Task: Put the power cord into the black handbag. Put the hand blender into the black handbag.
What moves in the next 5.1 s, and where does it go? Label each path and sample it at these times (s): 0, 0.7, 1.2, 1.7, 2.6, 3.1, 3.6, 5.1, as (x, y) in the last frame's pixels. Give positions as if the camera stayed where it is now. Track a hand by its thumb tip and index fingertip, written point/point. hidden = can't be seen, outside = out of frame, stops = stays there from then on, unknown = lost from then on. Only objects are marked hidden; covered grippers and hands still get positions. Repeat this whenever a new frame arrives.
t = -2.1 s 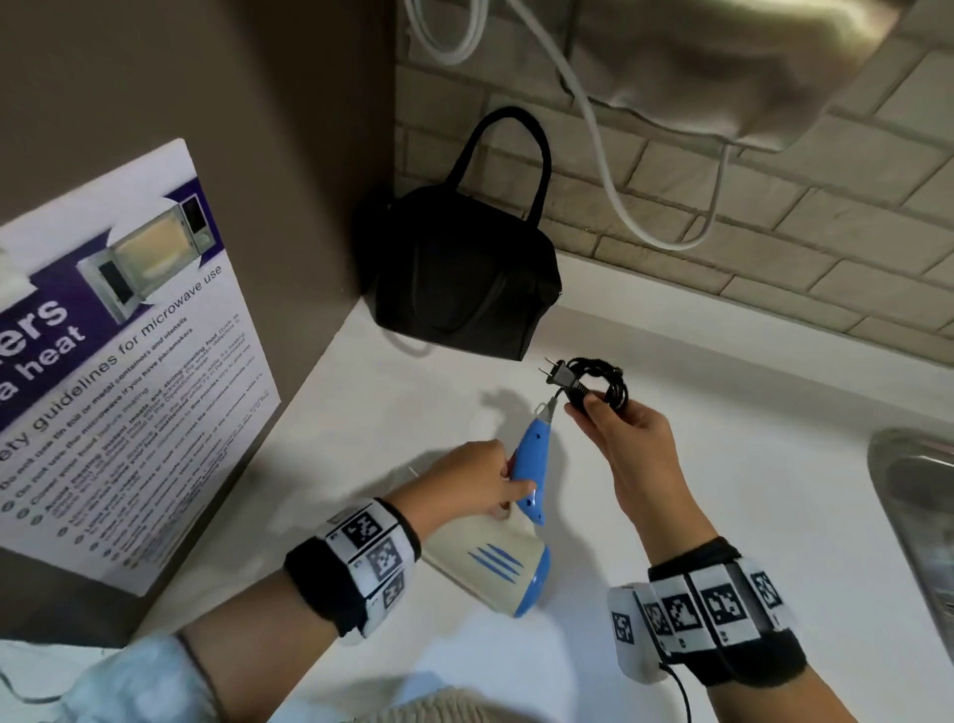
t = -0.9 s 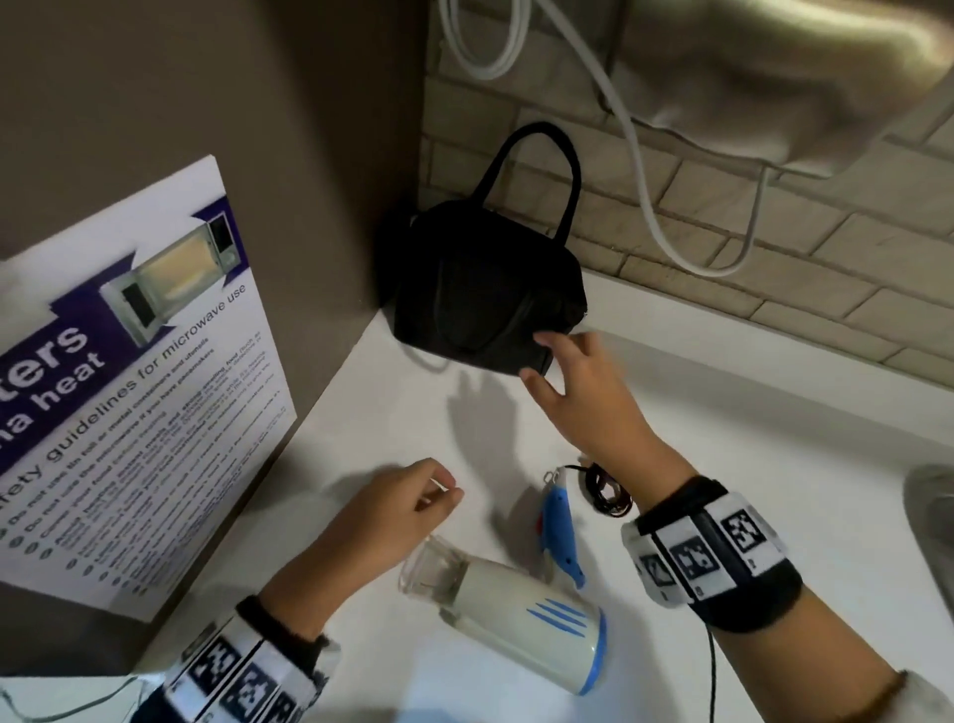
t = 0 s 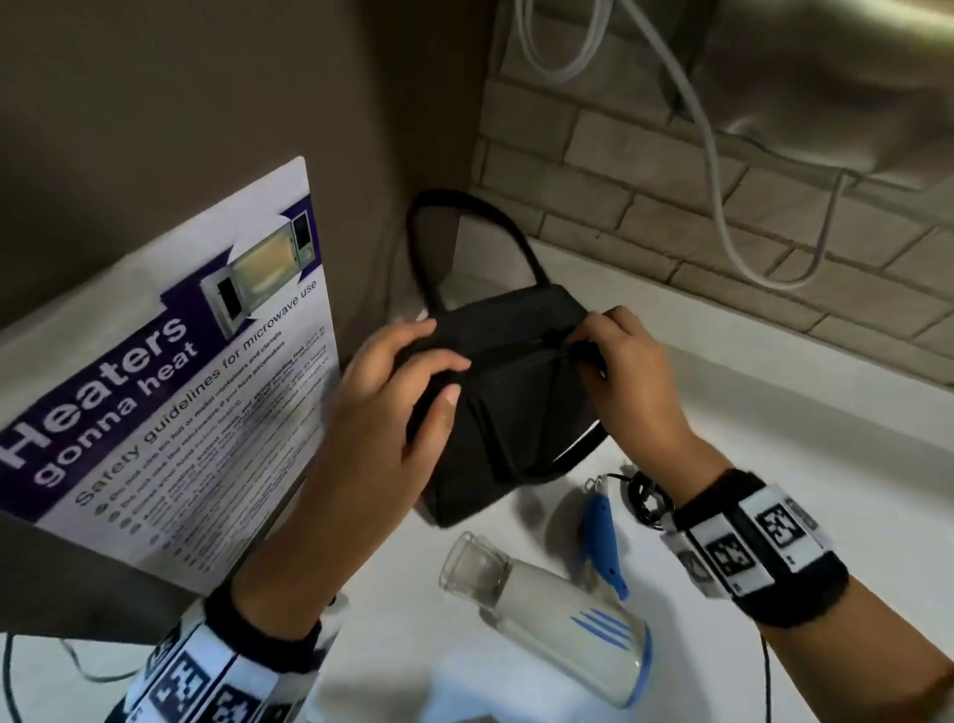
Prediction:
black handbag: (499, 400) (446, 456) (442, 462) (446, 462) (432, 428) (446, 448) stops
white and blue hand blender with black power cord: (563, 614) (563, 614) (563, 614) (563, 614) (563, 614) (563, 614) (576, 619) (602, 531)
left hand: (449, 389)/(462, 367) (404, 407)/(398, 391) (401, 426)/(402, 406) (404, 415)/(406, 430) (381, 376)/(395, 356) (445, 447)/(470, 424) (530, 641)/(594, 578) (638, 585)/(585, 478)
right hand: (583, 359)/(567, 342) (563, 355)/(541, 348) (527, 360)/(526, 368) (496, 364)/(500, 367) (394, 566)/(384, 596) (626, 480)/(619, 461) (647, 524)/(623, 471) (752, 475)/(760, 450)

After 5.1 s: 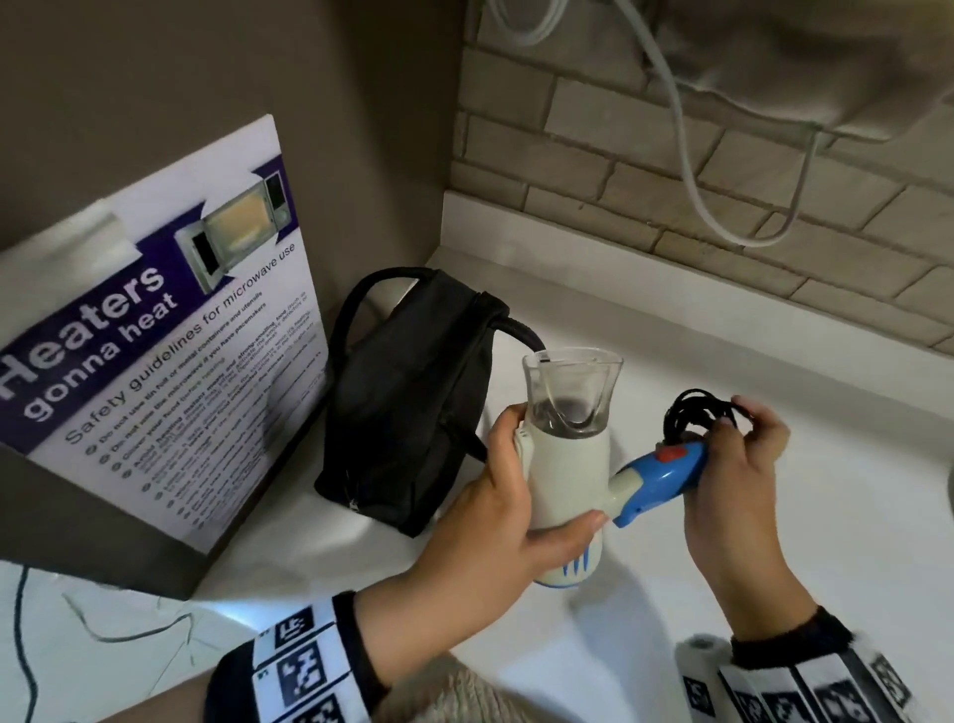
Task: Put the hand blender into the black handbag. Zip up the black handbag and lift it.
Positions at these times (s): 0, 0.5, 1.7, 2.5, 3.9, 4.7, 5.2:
black handbag: (411, 400) (411, 400) (414, 418) (444, 407) (442, 449) (428, 406) (435, 407)
white and blue hand blender with black power cord: (574, 474) (547, 414) (483, 268) (403, 460) (432, 434) hidden hidden
left hand: (607, 521)/(555, 420) (577, 480)/(513, 339) (397, 343)/(381, 337) (381, 334)/(385, 349) (402, 400)/(401, 376) (372, 426)/(344, 471) (376, 475)/(382, 490)
right hand: (723, 424)/(730, 399) (722, 379)/(720, 351) (577, 301)/(612, 254) (480, 399)/(439, 382) (474, 430)/(473, 438) (495, 341)/(469, 350) (488, 356)/(465, 364)

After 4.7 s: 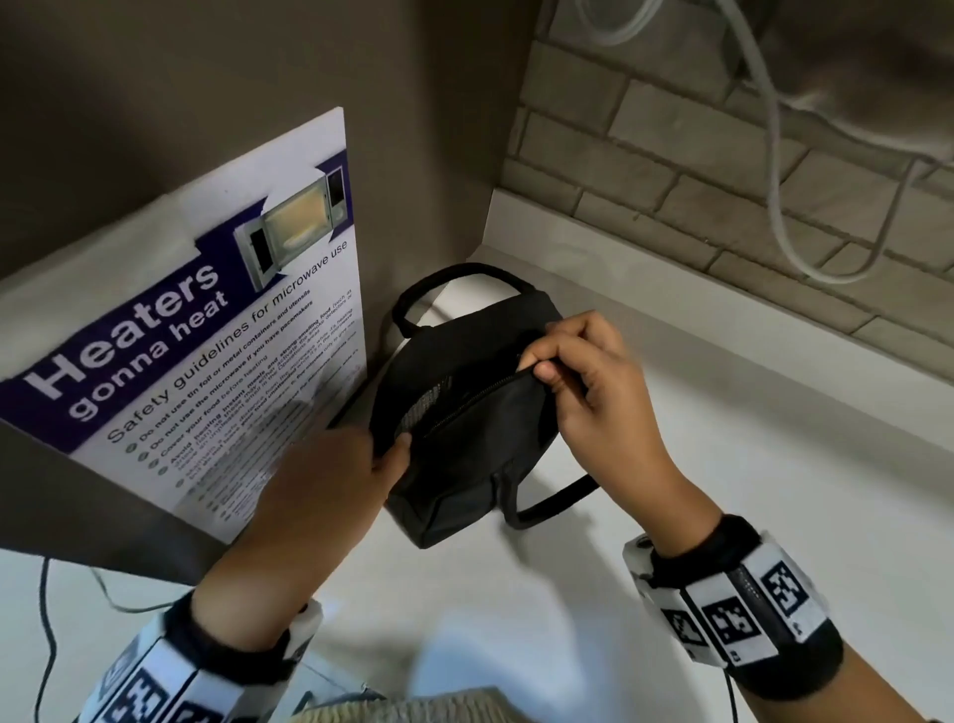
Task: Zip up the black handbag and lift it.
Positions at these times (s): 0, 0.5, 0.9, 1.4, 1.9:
black handbag: (467, 420) (473, 422) (489, 407) (501, 404) (508, 405)
left hand: (406, 434)/(374, 478) (405, 483)/(409, 500) (404, 474)/(397, 500) (435, 462)/(425, 449) (448, 475)/(433, 451)
right hand: (545, 362)/(518, 369) (537, 378)/(514, 386) (445, 458)/(444, 435) (442, 432)/(442, 434) (441, 450)/(445, 456)

